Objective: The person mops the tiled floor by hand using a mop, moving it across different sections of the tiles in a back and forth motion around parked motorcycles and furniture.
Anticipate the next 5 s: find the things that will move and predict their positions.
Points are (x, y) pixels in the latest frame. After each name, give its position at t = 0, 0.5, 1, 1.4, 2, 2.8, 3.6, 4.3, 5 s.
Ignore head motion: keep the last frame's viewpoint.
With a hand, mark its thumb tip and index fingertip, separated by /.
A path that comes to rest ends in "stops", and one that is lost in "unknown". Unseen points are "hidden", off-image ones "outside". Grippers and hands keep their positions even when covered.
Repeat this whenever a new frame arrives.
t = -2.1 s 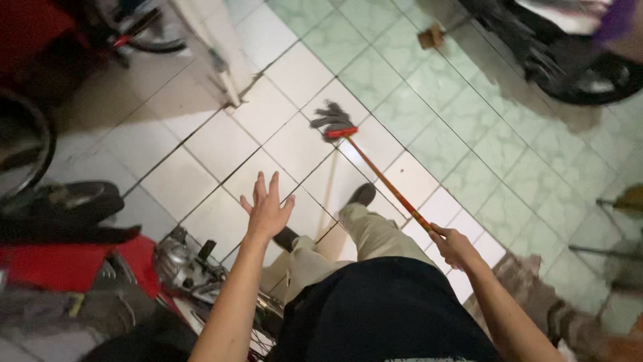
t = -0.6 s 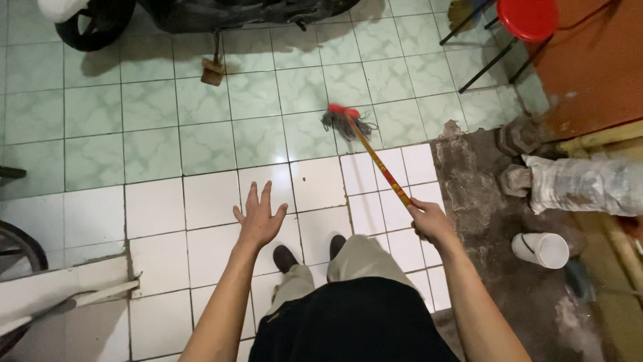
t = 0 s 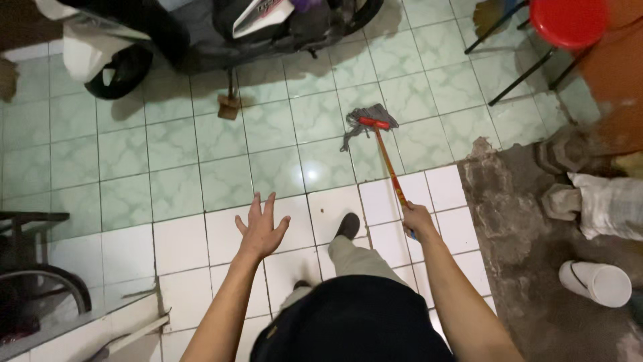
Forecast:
mop with red head and grey strings: (386, 159) (418, 110) (428, 58) (440, 7) outside (442, 16) (360, 181) (330, 287) (290, 352)
left hand: (288, 219)/(271, 195) (344, 139)/(326, 114) (362, 67)/(347, 48) (368, 20)/(352, 5) outside (409, 70)/(380, 75) (402, 228)/(386, 251) (367, 335)/outside outside
right hand: (405, 207)/(403, 202) (433, 154)/(431, 151) (440, 98)/(441, 94) (452, 42)/(450, 40) outside outside (382, 103)/(368, 123) (346, 237)/(335, 243) (308, 313)/(298, 313)

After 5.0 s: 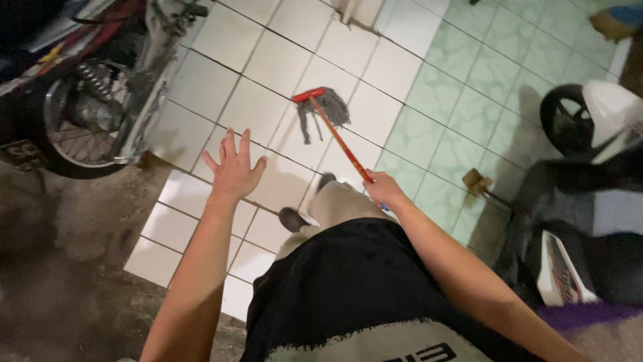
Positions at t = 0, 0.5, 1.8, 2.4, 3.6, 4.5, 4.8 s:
mop with red head and grey strings: (340, 141) (312, 70) (339, 121) (401, 123) (423, 148) (378, 248) (392, 287)
left hand: (265, 162)/(246, 132) (203, 115)/(182, 83) (276, 18)/outside (347, 7)/outside (441, 50)/(465, 54) (456, 160)/(476, 168) (465, 215)/(487, 222)
right hand: (364, 183)/(365, 170) (326, 107)/(328, 100) (308, 155)/(312, 159) (368, 138)/(372, 144) (380, 146)/(378, 149) (362, 228)/(361, 232) (371, 265)/(370, 266)

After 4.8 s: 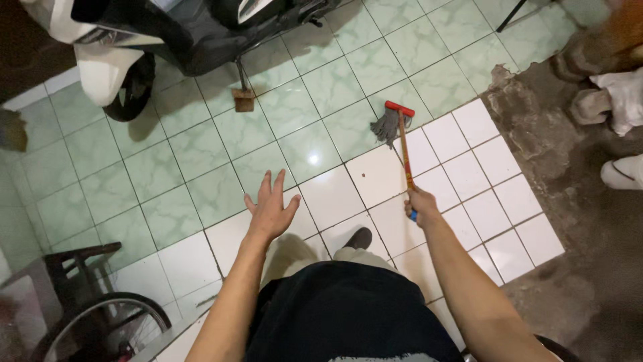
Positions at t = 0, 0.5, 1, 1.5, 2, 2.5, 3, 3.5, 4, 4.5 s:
mop with red head and grey strings: (405, 153) (419, 94) (438, 42) outside outside outside outside outside outside (482, 87)
left hand: (298, 199)/(281, 172) (342, 112)/(330, 87) (374, 44)/(368, 17) outside outside outside outside outside (516, 16)/(486, 29) (542, 109)/(519, 134)
right hand: (408, 190)/(407, 186) (423, 123)/(433, 120) (449, 74)/(456, 67) (481, 8)/(485, 9) outside outside outside outside outside (515, 22)/(494, 45)

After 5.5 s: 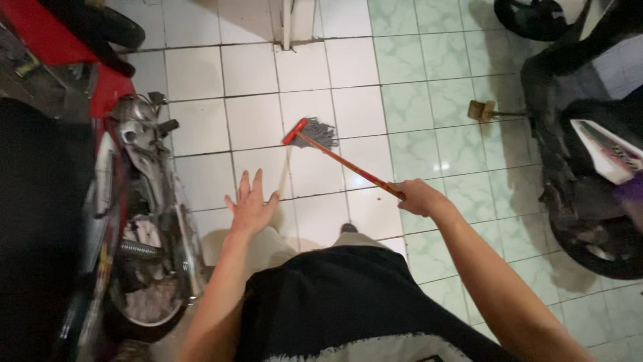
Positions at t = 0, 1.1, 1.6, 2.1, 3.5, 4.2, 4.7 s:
mop with red head and grey strings: (344, 162) (273, 57) (309, 29) (357, 84) (443, 83) (497, 142) (519, 187)
left hand: (278, 195)/(257, 171) (224, 54)/(212, 35) outside outside outside (501, 22)/(518, 19) (537, 74)/(552, 66)
right hand: (401, 205)/(389, 183) (295, 88)/(299, 85) (312, 71)/(313, 76) (332, 109)/(330, 109) (419, 87)/(419, 91) (469, 134)/(469, 153) (487, 191)/(489, 194)

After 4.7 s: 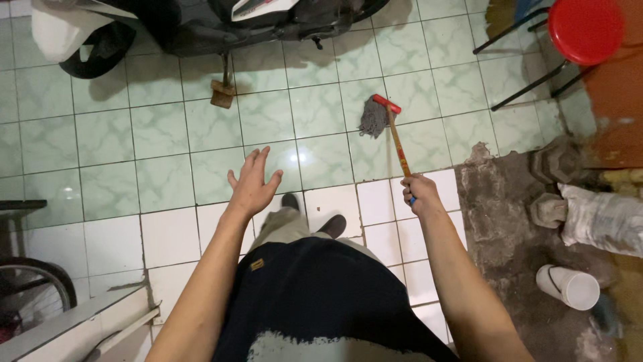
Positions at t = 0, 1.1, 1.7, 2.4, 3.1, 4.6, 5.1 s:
mop with red head and grey strings: (397, 143) (361, 125) (377, 169) (323, 274) (275, 303) (265, 212) (308, 229)
left hand: (281, 174)/(266, 148) (310, 173)/(286, 164) (330, 267)/(302, 267) (334, 352)/(306, 360) outside (201, 338)/(177, 328) (200, 290)/(183, 271)
right hand: (405, 181)/(406, 176) (430, 141)/(412, 130) (458, 146)/(427, 148) (382, 240)/(361, 237) (330, 275)/(320, 265) (301, 237)/(301, 229) (351, 275)/(350, 278)

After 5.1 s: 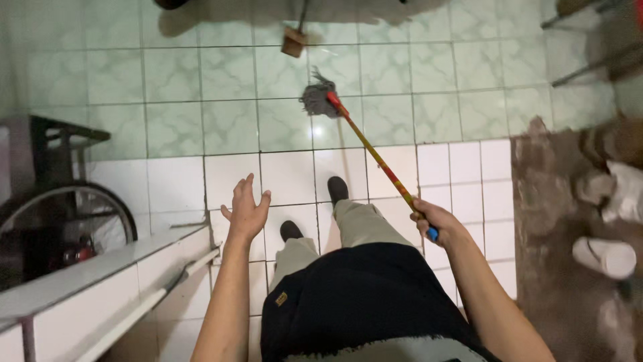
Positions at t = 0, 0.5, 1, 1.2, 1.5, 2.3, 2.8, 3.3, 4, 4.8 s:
mop with red head and grey strings: (373, 153) (457, 168) (495, 146) (509, 117) (545, 91) outside outside outside outside outside
left hand: (268, 193)/(250, 175) (311, 167)/(297, 144) (394, 128)/(377, 104) (432, 113)/(417, 87) (454, 83)/(442, 56) (593, 6)/outside outside outside outside outside
right hand: (416, 201)/(412, 205) (464, 209)/(461, 212) (503, 191)/(498, 188) (509, 154)/(507, 150) (546, 133)/(543, 132) outside outside outside outside outside

